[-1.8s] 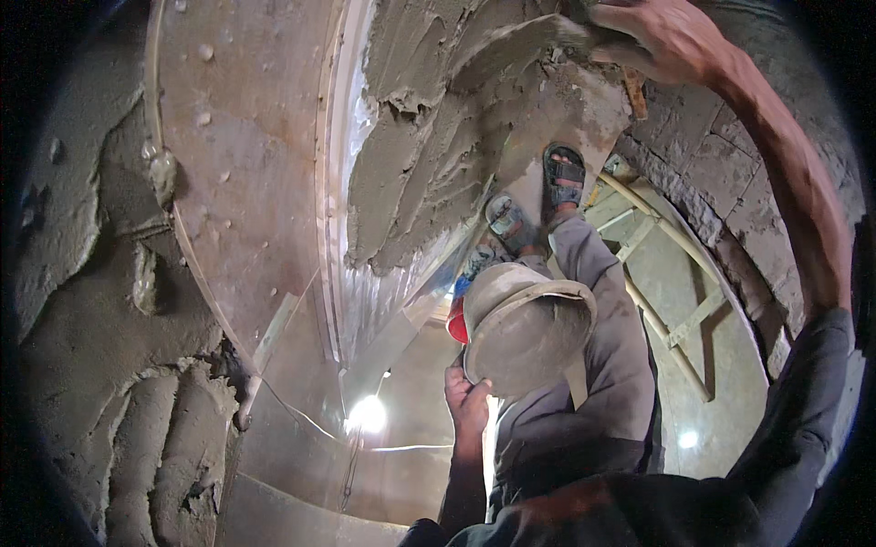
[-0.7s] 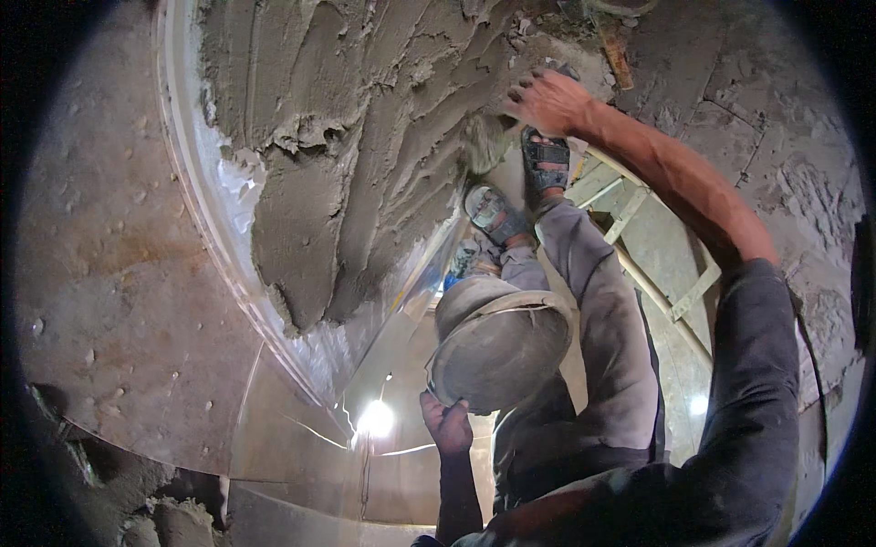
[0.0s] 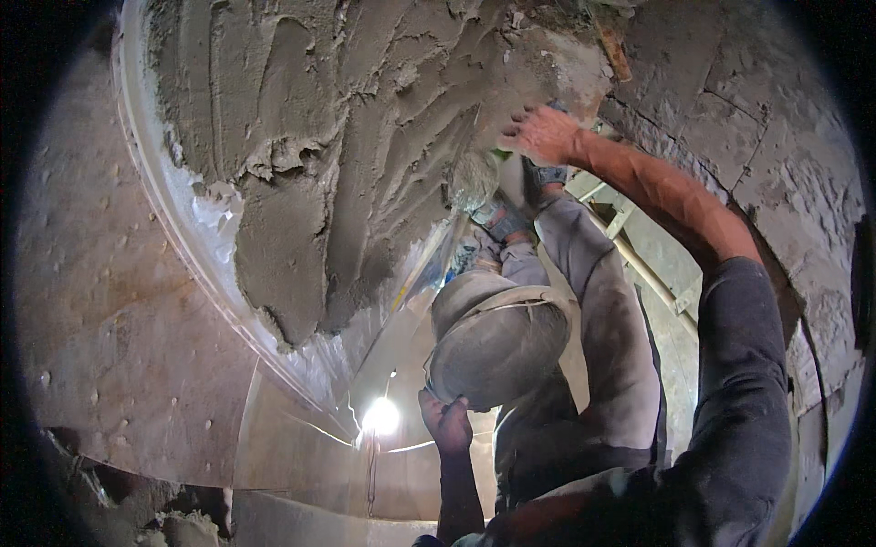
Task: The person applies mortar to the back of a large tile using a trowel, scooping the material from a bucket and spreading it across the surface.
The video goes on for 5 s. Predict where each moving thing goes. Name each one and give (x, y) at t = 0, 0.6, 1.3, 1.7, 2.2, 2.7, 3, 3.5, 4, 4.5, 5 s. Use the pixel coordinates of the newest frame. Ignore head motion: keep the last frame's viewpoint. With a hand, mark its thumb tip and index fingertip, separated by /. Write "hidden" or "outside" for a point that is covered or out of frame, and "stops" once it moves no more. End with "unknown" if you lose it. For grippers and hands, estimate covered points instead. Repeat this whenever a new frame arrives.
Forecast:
mortar bucket with wire handle: (495, 345) (500, 352) (503, 348) (501, 346) (511, 343) (538, 312) (654, 345) hidden hidden hidden hidden
masonry trowel: (478, 175) (475, 165) (479, 181) (476, 176) (467, 168) (628, 330) (697, 351) hidden (787, 454) (821, 425) hidden
left hand: (462, 405)/(445, 389) (466, 409)/(444, 393) (465, 407)/(446, 394) (465, 410)/(445, 392) (476, 398)/(458, 375) (491, 378)/(459, 345) (514, 439)/(460, 403) unknown
right hand: (520, 144)/(509, 141) (502, 146)/(496, 138) (503, 165)/(497, 161) (503, 160)/(503, 158) (530, 149)/(507, 128) (671, 393)/(683, 366) (689, 411)/(716, 394) (733, 540)/(761, 494) (767, 486)/(762, 474) (764, 453)/(793, 450) unknown

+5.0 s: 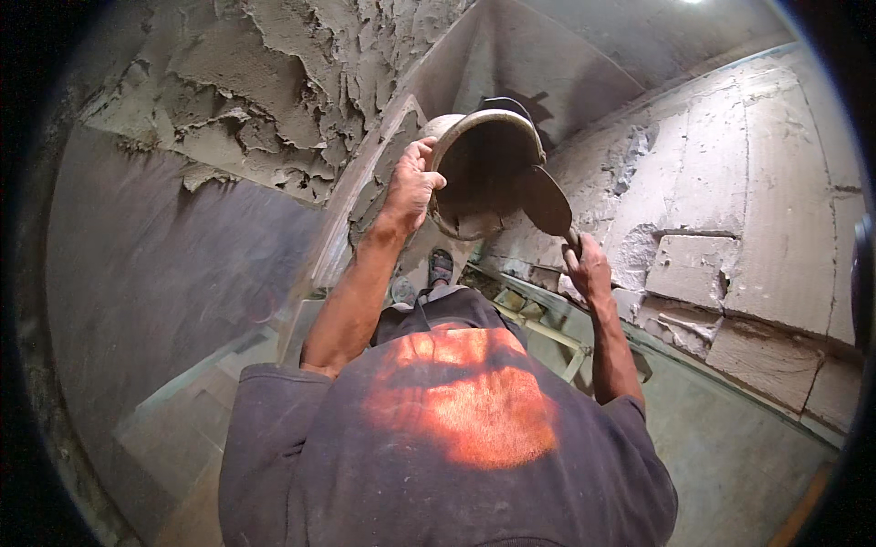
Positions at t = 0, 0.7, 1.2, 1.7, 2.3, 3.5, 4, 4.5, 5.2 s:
mortar bucket with wire handle: (482, 174) (469, 182) (385, 304) (352, 372) (363, 342) (396, 207) (410, 182) (428, 180) (436, 182)
masonry trowel: (550, 206) (468, 243) (452, 261) (389, 284) (375, 259) (410, 180) (439, 178) (418, 168) (450, 164)
left hand: (445, 183)/(441, 146) (433, 191)/(423, 164) (366, 332)/(355, 326) (334, 403)/(324, 398) (348, 384)/(337, 384) (363, 160)/(360, 158) (369, 142)/(367, 140) (379, 135)/(380, 131) (377, 151)/(380, 145)
right hand: (568, 249)/(578, 244) (482, 288)/(487, 291) (474, 285)/(477, 274) (397, 309)/(405, 304) (391, 285)/(391, 282) (467, 205)/(443, 186) (481, 231)/(469, 206) (474, 207)/(451, 181) (464, 202)/(461, 187)

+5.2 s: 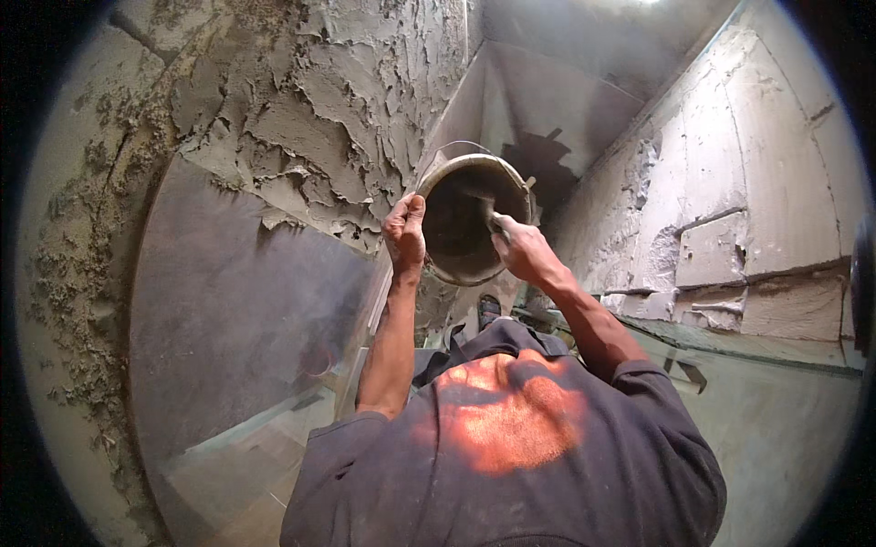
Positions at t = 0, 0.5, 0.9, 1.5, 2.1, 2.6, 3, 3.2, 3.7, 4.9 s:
mortar bucket with wire handle: (472, 219) (480, 210) (479, 210) (465, 207) (465, 204) (462, 170) (467, 160) (477, 167) (478, 174) (495, 209)
masonry trowel: (482, 202) (468, 215) (461, 217) (467, 221) (475, 202) (510, 228) (567, 242) (527, 207) (579, 244) (522, 214)
left hand: (419, 198)/(421, 193) (422, 188)/(426, 185) (419, 190)/(425, 187) (405, 186)/(410, 181) (410, 183)/(413, 179) (387, 153)/(398, 153) (394, 145)/(406, 157) (409, 142)/(419, 144) (413, 145)/(422, 141) (500, 179)/(495, 173)
right hand: (499, 234)/(495, 221) (486, 255)/(482, 229) (485, 256)/(478, 234) (505, 256)/(493, 237) (498, 253)/(494, 229) (529, 295)/(534, 266) (578, 319)/(586, 298) (568, 273)/(551, 276) (603, 307)/(612, 295) (543, 236)/(544, 224)

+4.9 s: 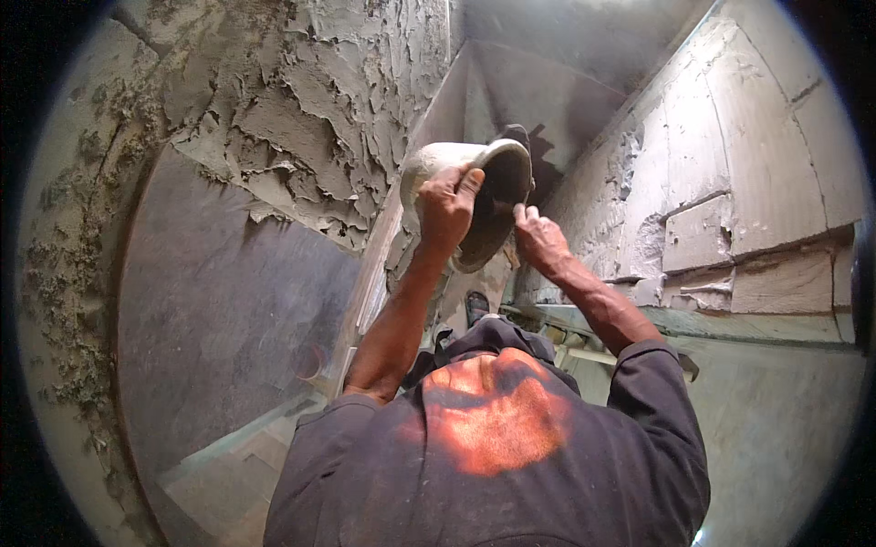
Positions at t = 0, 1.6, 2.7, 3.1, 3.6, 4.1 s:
mortar bucket with wire handle: (476, 200) (419, 331) (385, 412) (390, 421) (398, 392) (430, 296)
masonry trowel: (504, 206) (478, 276) (381, 322) (420, 318) (408, 298) (459, 302)
left hand: (480, 170)/(475, 164) (378, 344)/(379, 343) (345, 436)/(344, 441) (352, 453)/(356, 461) (365, 416)/(363, 423) (394, 302)/(398, 304)
right hand: (526, 227)/(526, 216) (510, 299)/(513, 289) (378, 315)/(380, 320) (436, 333)/(437, 334) (407, 304)/(408, 309) (513, 321)/(502, 302)

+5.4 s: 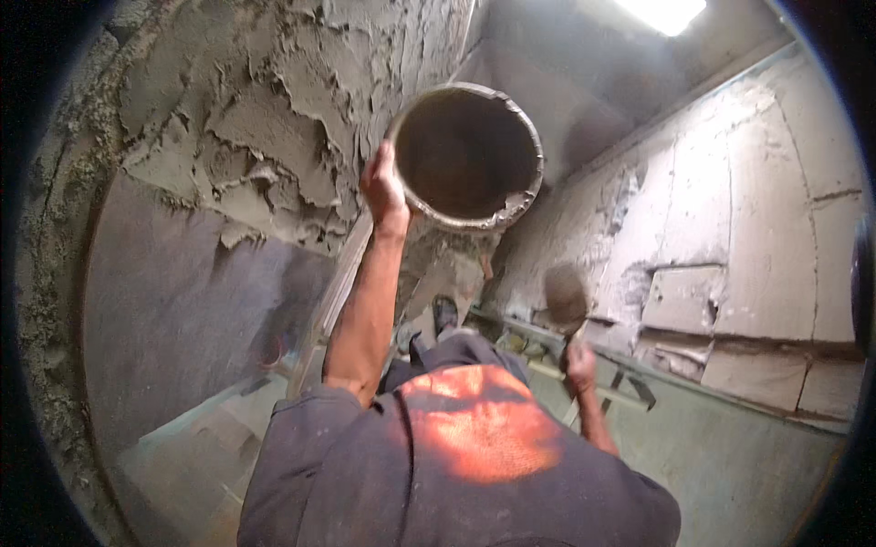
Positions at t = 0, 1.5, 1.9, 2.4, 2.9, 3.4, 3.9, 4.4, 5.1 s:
mortar bucket with wire handle: (464, 156) (463, 201) (465, 224) (465, 227) (414, 273) (349, 371) (326, 427) (354, 367) (411, 266)
masonry trowel: (567, 301) (466, 275) (485, 223) (451, 261) (447, 254) (411, 305) (350, 292) (419, 261) (400, 259)
left hand: (380, 143)/(394, 143) (431, 160)/(434, 150) (446, 176)/(449, 171) (457, 193)/(454, 183) (373, 269)/(373, 270) (331, 398)/(324, 394) (309, 446)/(306, 446) (329, 378)/(328, 376) (365, 236)/(368, 247)
right hand: (565, 343)/(564, 342) (500, 315)/(493, 327) (515, 240)/(517, 226) (471, 270)/(477, 260) (481, 290)/(471, 291) (428, 324)/(432, 327) (346, 273)/(348, 276) (456, 291)/(446, 292) (444, 282)/(428, 265)

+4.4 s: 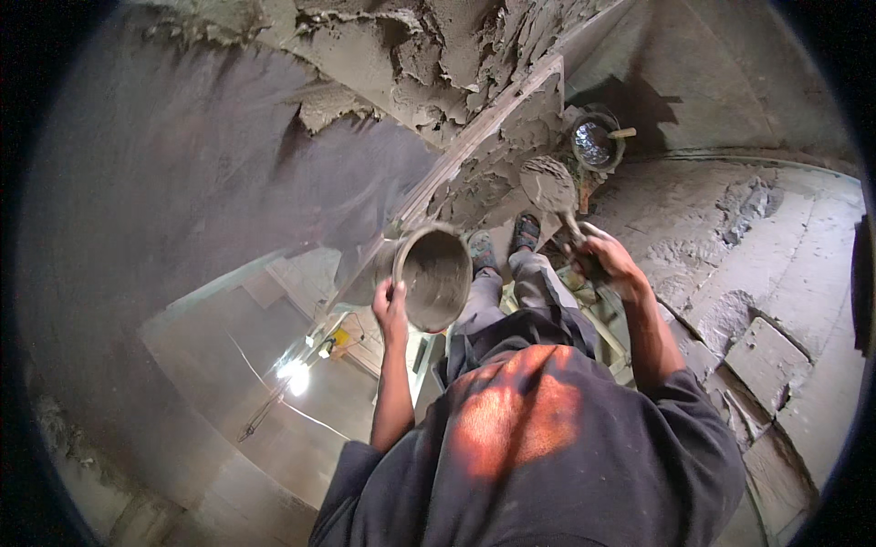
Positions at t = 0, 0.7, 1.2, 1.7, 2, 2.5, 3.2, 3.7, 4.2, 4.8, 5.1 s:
mortar bucket with wire handle: (431, 278) (548, 194) (567, 177) (589, 153) (612, 160) (628, 144) (654, 142) (642, 147) (635, 148) (644, 144) (656, 125)
masonry trowel: (552, 189) (539, 182) (568, 172) (579, 172) (611, 149) (592, 163) (631, 117) (641, 128) (639, 146) (608, 157) (634, 144)
left hand: (400, 283)/(398, 278) (509, 141)/(502, 153) (524, 114)/(516, 114) (532, 90)/(538, 98) (541, 89)/(552, 96) (555, 70)/(560, 67) (597, 57)/(589, 62) (606, 60)/(599, 56) (600, 69)/(592, 69) (593, 69)/(580, 74) (599, 52)/(585, 44)
right hand: (582, 240)/(568, 234) (578, 228)/(567, 202) (592, 211)/(586, 188) (601, 217)/(598, 184) (631, 204)/(614, 196) (600, 218)/(598, 207) (633, 189)/(644, 156) (656, 189)/(658, 164) (654, 202)/(653, 173) (622, 218)/(623, 182) (649, 198)/(645, 170)

